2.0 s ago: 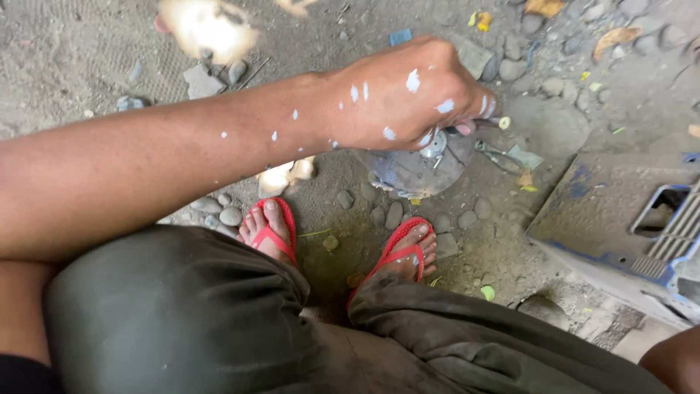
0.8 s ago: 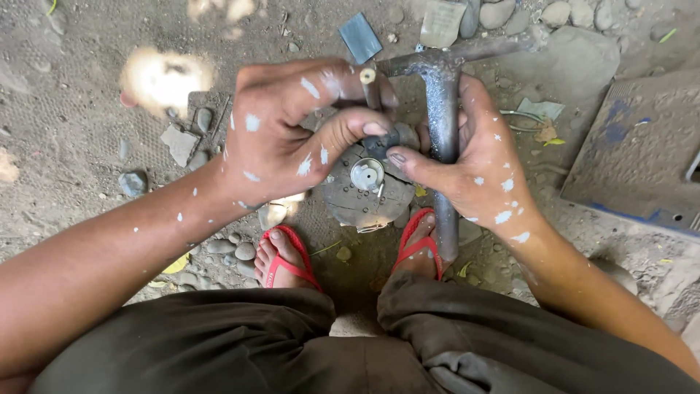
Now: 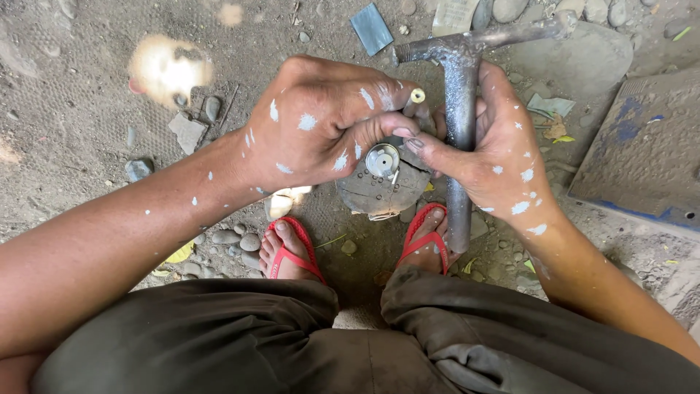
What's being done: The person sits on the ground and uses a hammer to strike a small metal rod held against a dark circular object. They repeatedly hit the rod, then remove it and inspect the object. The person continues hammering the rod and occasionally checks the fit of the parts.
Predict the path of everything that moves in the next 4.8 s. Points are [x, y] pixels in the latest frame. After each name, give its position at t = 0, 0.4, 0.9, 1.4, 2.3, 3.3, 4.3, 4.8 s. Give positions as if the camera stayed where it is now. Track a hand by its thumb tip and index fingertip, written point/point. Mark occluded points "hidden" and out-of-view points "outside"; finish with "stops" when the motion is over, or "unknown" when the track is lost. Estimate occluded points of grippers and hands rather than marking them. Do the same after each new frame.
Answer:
metal hammer: [460, 104] [458, 105] [459, 101] [629, 131] [478, 95] [469, 92] [474, 96] [474, 88]
small metal rod: [413, 103] [423, 112] [424, 132] [431, 129] [404, 59] [391, 57] [440, 56] [431, 49]
left hand: [405, 125]/[413, 103] [403, 132]/[417, 106] [390, 138]/[426, 117] [389, 138]/[429, 114] [412, 109]/[412, 88] [404, 95]/[408, 92] [443, 96]/[447, 67] [442, 94]/[432, 66]
right hand: [421, 147]/[440, 85] [413, 145]/[435, 81] [427, 148]/[442, 74] [646, 151]/outside [449, 135]/[477, 53] [449, 128]/[454, 50] [433, 132]/[446, 66] [437, 128]/[449, 60]

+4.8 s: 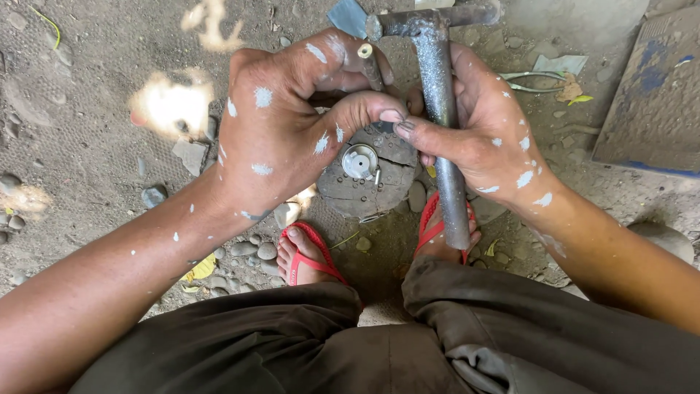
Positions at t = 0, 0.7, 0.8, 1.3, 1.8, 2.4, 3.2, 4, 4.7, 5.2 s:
metal hammer: [437, 90] [438, 92] [437, 90] [437, 89] [441, 89] [433, 94] [443, 95] [449, 92] [456, 89] [433, 94]
small metal rod: [372, 69] [362, 57] [364, 57] [369, 60] [373, 62] [377, 71] [412, 129] [403, 149] [370, 117] [356, 76]
dark round disc: [386, 124] [386, 115] [386, 115] [384, 110] [388, 108] [379, 120] hidden hidden hidden [378, 135]
left hand: [394, 109]/[375, 86] [375, 61]/[364, 63] [375, 62]/[368, 55] [377, 66]/[380, 42] [360, 43]/[367, 42] [387, 107]/[380, 69] [398, 146]/[419, 121] [343, 169]/[380, 131] [363, 146]/[335, 141] [369, 117]/[364, 90]
right hand: [407, 136]/[408, 65] [408, 136]/[409, 63] [405, 134]/[408, 63] [405, 129]/[405, 53] [409, 130]/[411, 51] [404, 133]/[404, 58] [422, 137]/[420, 53] outside [419, 156]/[428, 47] [405, 154]/[403, 72]

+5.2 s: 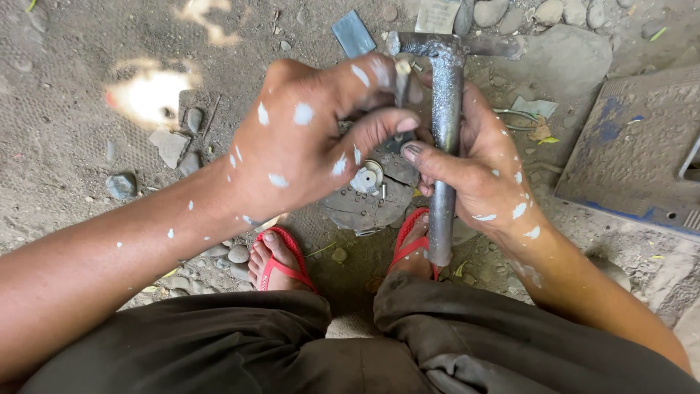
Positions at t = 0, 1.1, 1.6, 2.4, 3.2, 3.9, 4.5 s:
metal hammer: [446, 109] [446, 106] [463, 92] [470, 108] [465, 102] stops
small metal rod: [401, 83] [408, 82] [378, 54] [392, 58] [379, 46] [382, 57] [394, 62]
dark round disc: [400, 138] [408, 135] [403, 118] [408, 146] [406, 140] stops
left hand: [405, 120]/[407, 96] [416, 129]/[419, 95] [396, 78]/[376, 65] [408, 85]/[393, 79] [367, 46]/[383, 18] [369, 46]/[388, 13] [383, 71]/[393, 23]
right hand: [416, 159]/[421, 86] [433, 152]/[419, 77] [424, 140]/[437, 50] [431, 159]/[435, 83] [430, 148]/[432, 82] [428, 152]/[427, 84] [427, 149]/[430, 102]

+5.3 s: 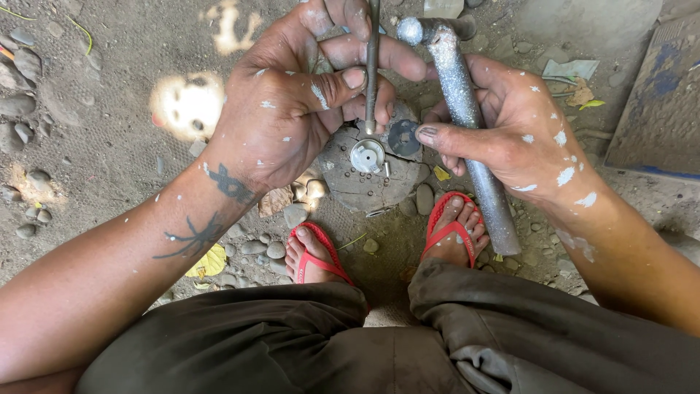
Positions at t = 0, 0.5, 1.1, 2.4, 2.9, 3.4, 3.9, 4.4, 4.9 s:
metal hammer: [458, 94] [455, 91] [456, 97] [451, 104] [449, 106] [501, 98] [606, 254] outside [443, 107]
small metal rod: [372, 68] [374, 55] [369, 53] [421, 131] [419, 132] [424, 153] [418, 168] [416, 157] [405, 122]
dark round disc: [405, 138] [402, 135] [408, 137] [407, 151] [404, 152] hidden hidden hidden [391, 148]
left hand: [363, 82]/[359, 44] [369, 70]/[364, 11] [359, 62]/[352, 18] [406, 149]/[417, 126] [403, 148]/[415, 123] [386, 169]/[415, 134] [366, 181]/[417, 153] [368, 160]/[399, 145] [385, 143]/[397, 117]
right hand: [431, 143]/[427, 96] [425, 155]/[417, 89] [428, 155]/[417, 82] [432, 154]/[422, 87] [429, 155]/[421, 90] [517, 89]/[509, 43] [578, 183]/[580, 142] outside [430, 153]/[446, 75]

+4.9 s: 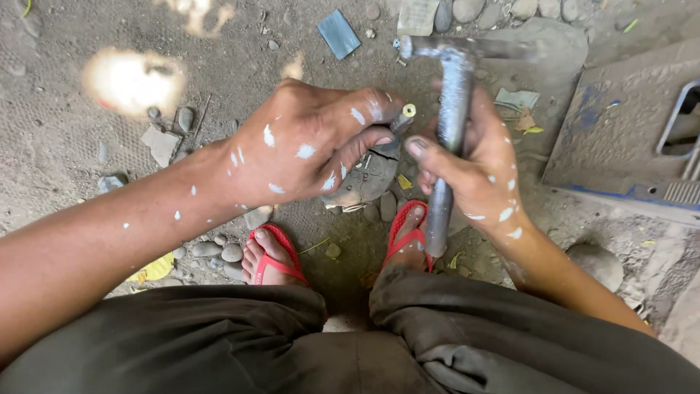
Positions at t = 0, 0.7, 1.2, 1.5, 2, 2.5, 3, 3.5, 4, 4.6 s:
metal hammer: [454, 107] [463, 77] [471, 82] [451, 120] [492, 145] stops
small metal rod: [401, 119] [381, 57] [361, 71] [377, 104] [394, 77] [417, 67] [412, 53] [409, 40] [412, 43] outside
dark round disc: [386, 143] [383, 132] [388, 126] [385, 136] [409, 119] [435, 108] [458, 93] [470, 80] stops
left hand: [379, 138]/[395, 114] [380, 94]/[367, 50] [373, 108]/[392, 93] [371, 129]/[396, 112] [389, 111]/[398, 107] [428, 100]/[444, 65] [429, 98]/[469, 30] [440, 96]/[456, 32] [435, 106]/[460, 39] outside
right hand: [412, 152]/[432, 80] [405, 154]/[415, 78] [401, 154]/[408, 79] [428, 144]/[432, 109] [452, 109]/[460, 102] [434, 120]/[456, 107] [479, 114]/[479, 94] [476, 116]/[468, 108] [479, 110]/[468, 102] [489, 103]/[484, 92]

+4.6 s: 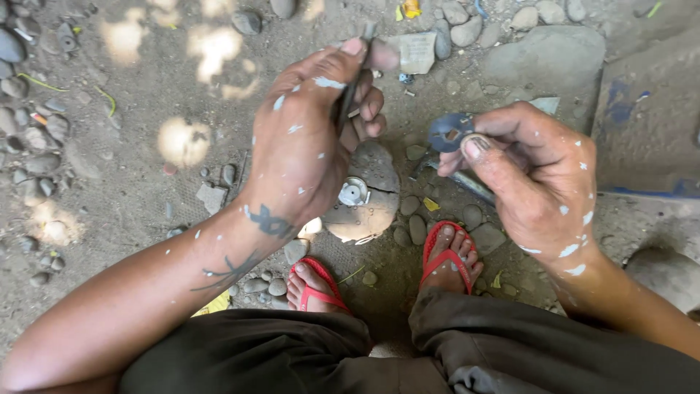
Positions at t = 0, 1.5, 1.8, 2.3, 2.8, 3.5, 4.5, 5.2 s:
small metal rod: [353, 81] [410, 141] [386, 88] [362, 67] [363, 70] [376, 81] [398, 112] [378, 103]
dark round disc: [450, 132] [437, 151] [433, 144] [436, 138] [433, 141] [430, 145] [399, 168] [395, 167]
left hand: [348, 54]/[383, 58] [414, 143]/[430, 144] [372, 86]/[389, 40] [343, 52]/[360, 27] [347, 56]/[371, 32] [363, 72]/[392, 29] [398, 140]/[399, 83] [373, 113]/[369, 77]
right hand: [471, 150]/[465, 141] [454, 167]/[445, 154] [457, 160]/[446, 147] [457, 154]/[448, 140] [456, 157]/[445, 144] [454, 160]/[441, 149] [420, 189]/[419, 179] [413, 186]/[420, 180]

